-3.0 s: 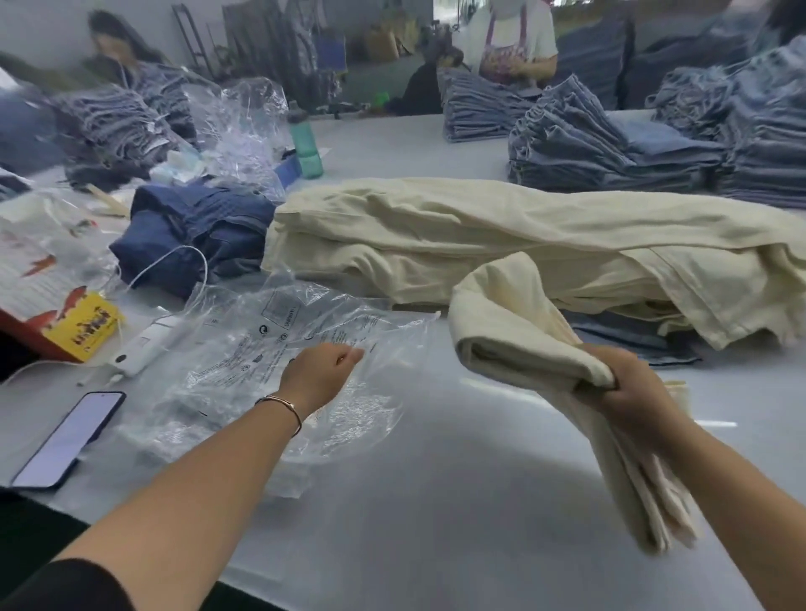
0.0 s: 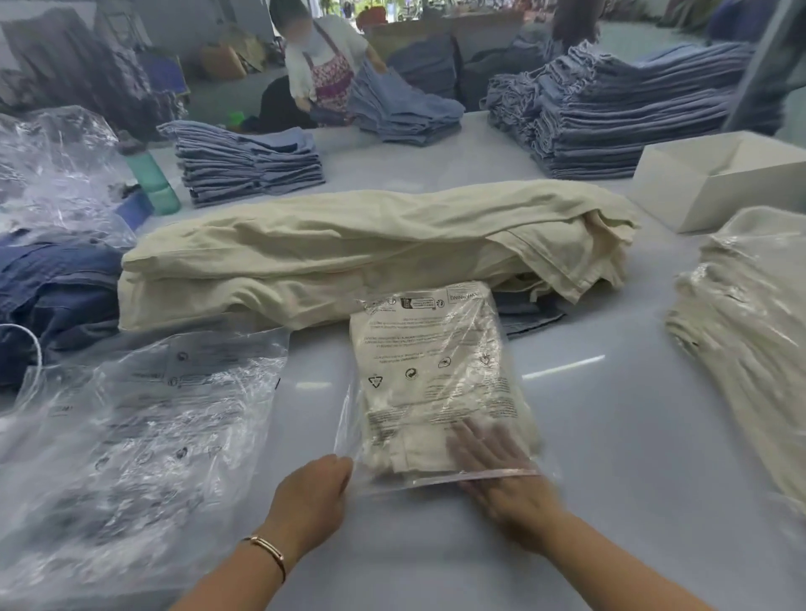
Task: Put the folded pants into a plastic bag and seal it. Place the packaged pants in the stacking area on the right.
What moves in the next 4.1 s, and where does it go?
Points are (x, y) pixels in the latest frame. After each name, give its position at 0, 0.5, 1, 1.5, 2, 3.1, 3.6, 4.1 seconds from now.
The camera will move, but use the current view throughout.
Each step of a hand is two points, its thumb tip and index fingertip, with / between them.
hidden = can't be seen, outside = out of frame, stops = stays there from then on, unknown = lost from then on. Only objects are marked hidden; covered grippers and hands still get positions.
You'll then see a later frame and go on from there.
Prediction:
folded cream pants: (435, 384) (434, 387) (440, 395) (457, 396) (466, 395) (574, 375) outside outside
clear printed plastic bag: (435, 388) (432, 401) (433, 403) (447, 404) (460, 406) (569, 373) outside outside
left hand: (336, 484)/(341, 484) (309, 504)/(322, 509) (516, 536)/(516, 549) (558, 492)/(564, 497) (396, 517)/(400, 519) unknown
right hand: (463, 466)/(448, 436) (547, 458)/(559, 484) (547, 497)/(558, 504) (562, 490)/(560, 496) (595, 477)/(605, 485) (661, 391)/(641, 363) outside outside

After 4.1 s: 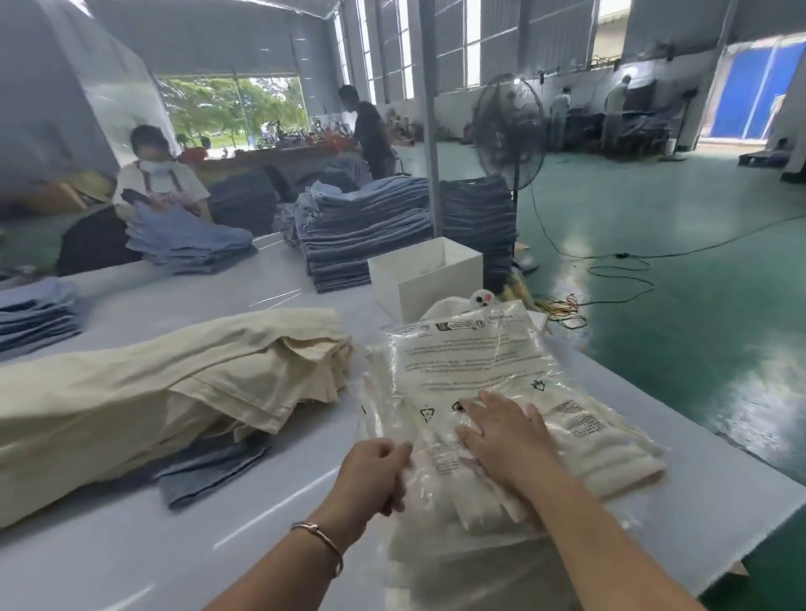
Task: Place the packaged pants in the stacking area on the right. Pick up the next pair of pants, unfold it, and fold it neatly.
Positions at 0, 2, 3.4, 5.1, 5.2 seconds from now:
cream pants: (145, 378) (214, 465) outside hidden hidden
left hand: (408, 445)/(408, 471) outside outside unknown
right hand: (460, 421)/(461, 394) outside outside unknown

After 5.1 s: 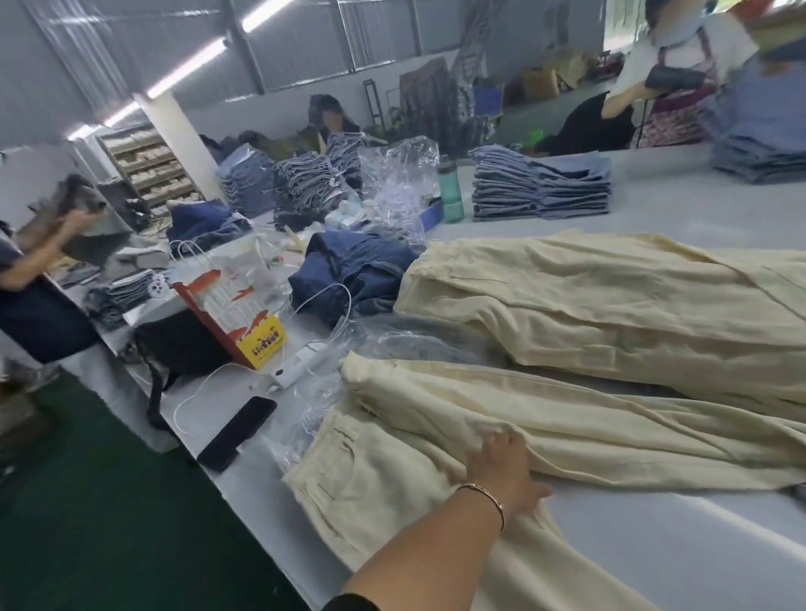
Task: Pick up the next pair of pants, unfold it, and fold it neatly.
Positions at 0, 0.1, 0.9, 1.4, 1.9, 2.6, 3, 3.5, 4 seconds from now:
cream pants: hidden hidden (571, 543) (572, 515) (595, 513) outside (792, 572) (671, 570) (622, 589)

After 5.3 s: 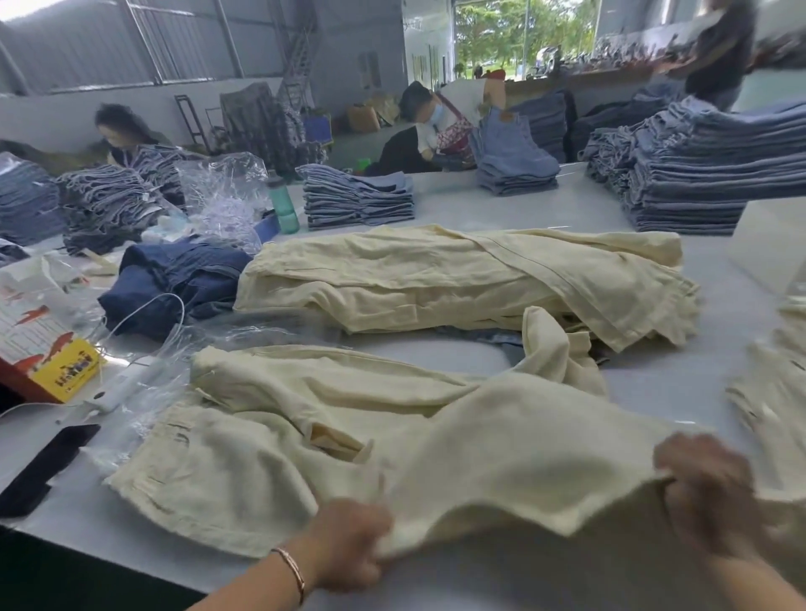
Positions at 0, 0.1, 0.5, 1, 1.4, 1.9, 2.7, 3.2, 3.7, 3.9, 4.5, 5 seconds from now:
cream pants: (428, 447) (426, 458) (421, 456) (424, 457) (420, 407) (465, 408) (454, 429) (499, 407) (555, 423) (557, 426) (559, 400) (554, 404)
left hand: (380, 565)/(371, 527) (389, 572)/(377, 543) (471, 480)/(452, 467) (487, 539)/(465, 494) (408, 420)/(411, 424) (428, 391)/(415, 390) (457, 374)/(443, 368) (510, 332)/(512, 333) (667, 381)/(634, 368) (651, 397)/(642, 382) (730, 419)/(716, 412) (745, 488)/(753, 471)
right hand: (670, 472)/(656, 477) (654, 524)/(652, 538) (648, 452)/(660, 455) (608, 417)/(640, 398) (576, 383)/(574, 355) (752, 354)/(751, 333) (562, 428)/(578, 395) (563, 433)/(574, 396) (568, 429)/(585, 394) (568, 430)/(587, 394) (579, 427)/(602, 396) (604, 537)/(623, 499)

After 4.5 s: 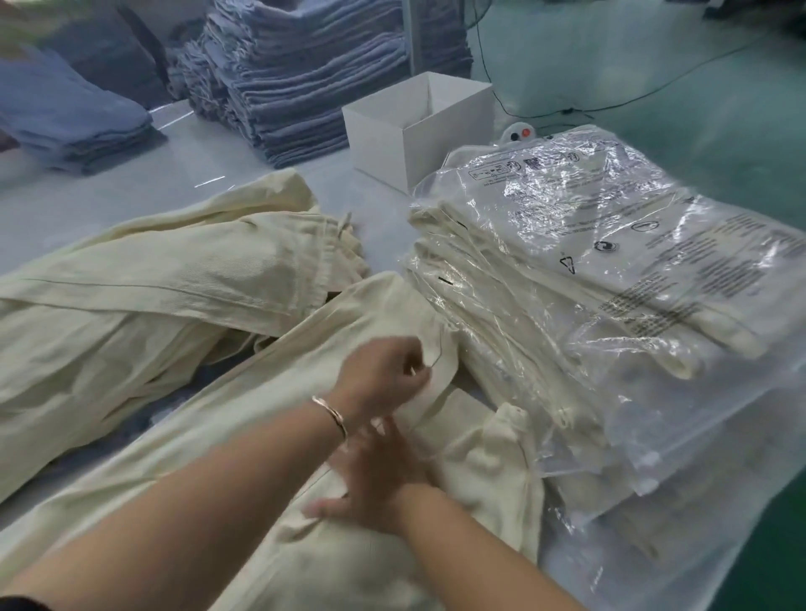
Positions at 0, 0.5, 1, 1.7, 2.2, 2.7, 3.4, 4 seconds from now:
cream pants: (264, 485) (261, 497) (225, 515) outside outside outside outside outside
left hand: (428, 366)/(416, 368) (470, 425)/(466, 398) (461, 356)/(474, 322) outside unknown
right hand: (308, 492)/(316, 419) outside/(394, 534) (383, 602)/(372, 540) outside outside outside outside outside

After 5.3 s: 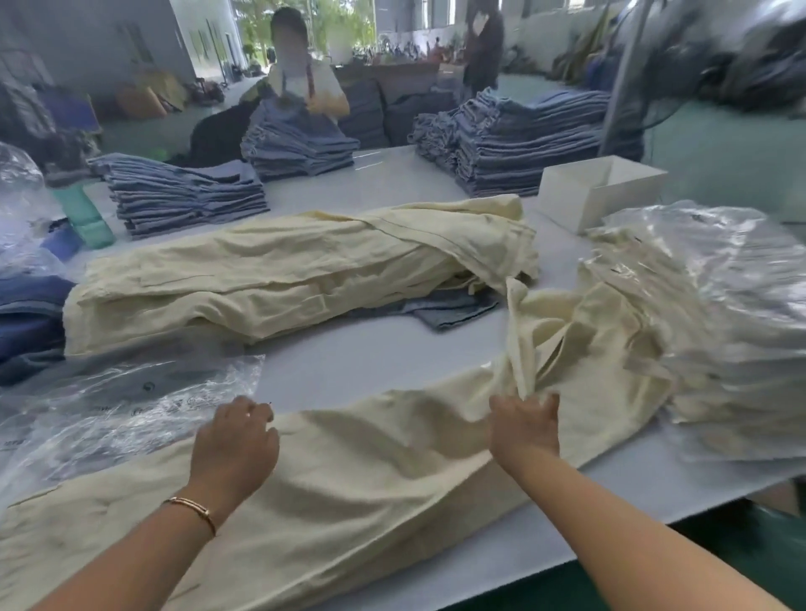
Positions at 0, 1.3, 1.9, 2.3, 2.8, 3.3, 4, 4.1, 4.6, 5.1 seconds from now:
cream pants: (365, 472) (610, 354) (628, 353) (613, 337) (636, 304) (568, 314) (439, 400) (436, 407) (429, 414) (430, 417)
left hand: (269, 424)/(269, 414) (608, 263)/(603, 279) (649, 298)/(645, 288) (590, 262)/(588, 275) (599, 244)/(603, 256) (543, 243)/(523, 221) (498, 427)/(494, 408) (505, 435)/(497, 426) (480, 465)/(459, 412) (344, 552)/(353, 521)
right hand: (502, 417)/(496, 411) (649, 283)/(646, 287) (643, 306)/(627, 281) (637, 287)/(607, 256) (671, 252)/(638, 216) (643, 254)/(627, 236) (592, 329)/(570, 318) (594, 341)/(574, 341) (539, 343)/(524, 335) (412, 368)/(406, 362)

